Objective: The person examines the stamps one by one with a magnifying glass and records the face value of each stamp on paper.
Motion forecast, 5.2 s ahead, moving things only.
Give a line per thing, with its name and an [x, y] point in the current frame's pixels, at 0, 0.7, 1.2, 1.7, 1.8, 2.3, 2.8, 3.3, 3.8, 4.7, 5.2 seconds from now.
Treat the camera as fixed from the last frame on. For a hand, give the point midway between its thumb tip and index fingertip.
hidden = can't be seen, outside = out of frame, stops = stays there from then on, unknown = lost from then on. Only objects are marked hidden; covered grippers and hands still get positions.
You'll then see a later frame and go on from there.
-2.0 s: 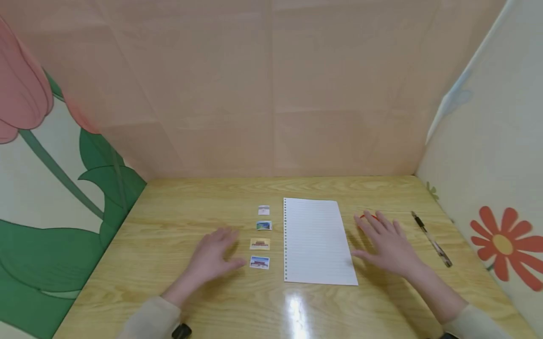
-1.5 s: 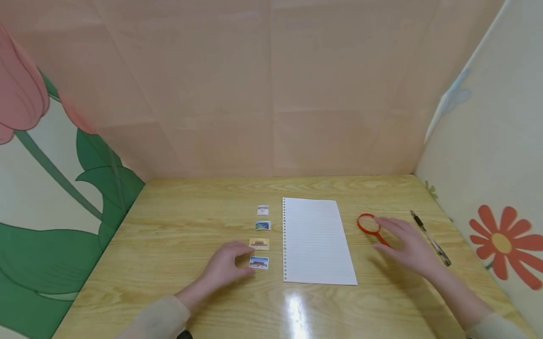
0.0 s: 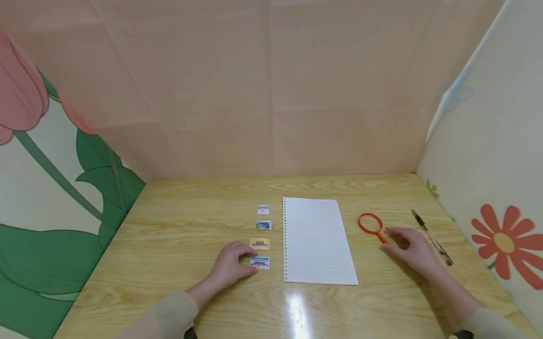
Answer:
red magnifying glass: [378, 233] [378, 232] [379, 232] [379, 233] [379, 233] [355, 234] [325, 238] [292, 247] [272, 257] stops
right hand: [395, 238] [392, 236] [393, 235] [395, 236] [395, 236] [370, 238] [341, 242] [307, 251] [288, 259] stops

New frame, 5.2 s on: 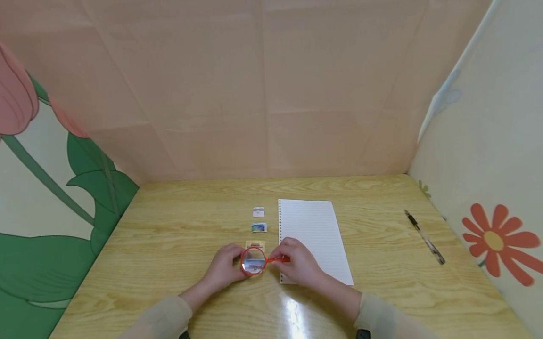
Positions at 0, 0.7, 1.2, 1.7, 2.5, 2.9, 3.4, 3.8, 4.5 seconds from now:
red magnifying glass: [266, 261] [271, 260] [317, 238] [358, 227] [376, 228] stops
right hand: [281, 262] [287, 261] [333, 242] [374, 231] [393, 231] [395, 231] [394, 233] [393, 232] [409, 225]

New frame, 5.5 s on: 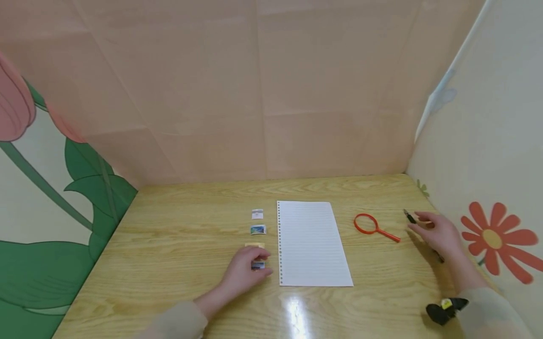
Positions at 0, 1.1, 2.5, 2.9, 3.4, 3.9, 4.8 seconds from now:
black pen: [422, 234] [418, 228] [409, 224] [389, 228] [375, 236] [364, 232] [332, 218]
left hand: [281, 263] [317, 251] [315, 257] stops
right hand: [422, 219] [421, 220] [410, 215] [388, 218] [368, 220] [357, 219] [319, 217]

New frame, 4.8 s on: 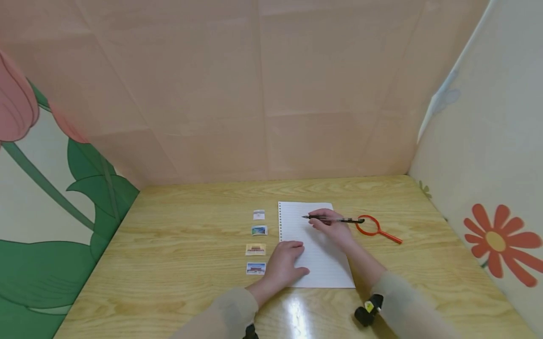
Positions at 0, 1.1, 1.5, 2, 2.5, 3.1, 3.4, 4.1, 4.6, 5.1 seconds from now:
black pen: [334, 219] [314, 213] [312, 214] [310, 214] [310, 215] [309, 216] [314, 214] stops
right hand: [320, 218] [306, 218] [305, 218] [304, 219] [304, 222] [303, 226] [306, 220] [309, 219] stops

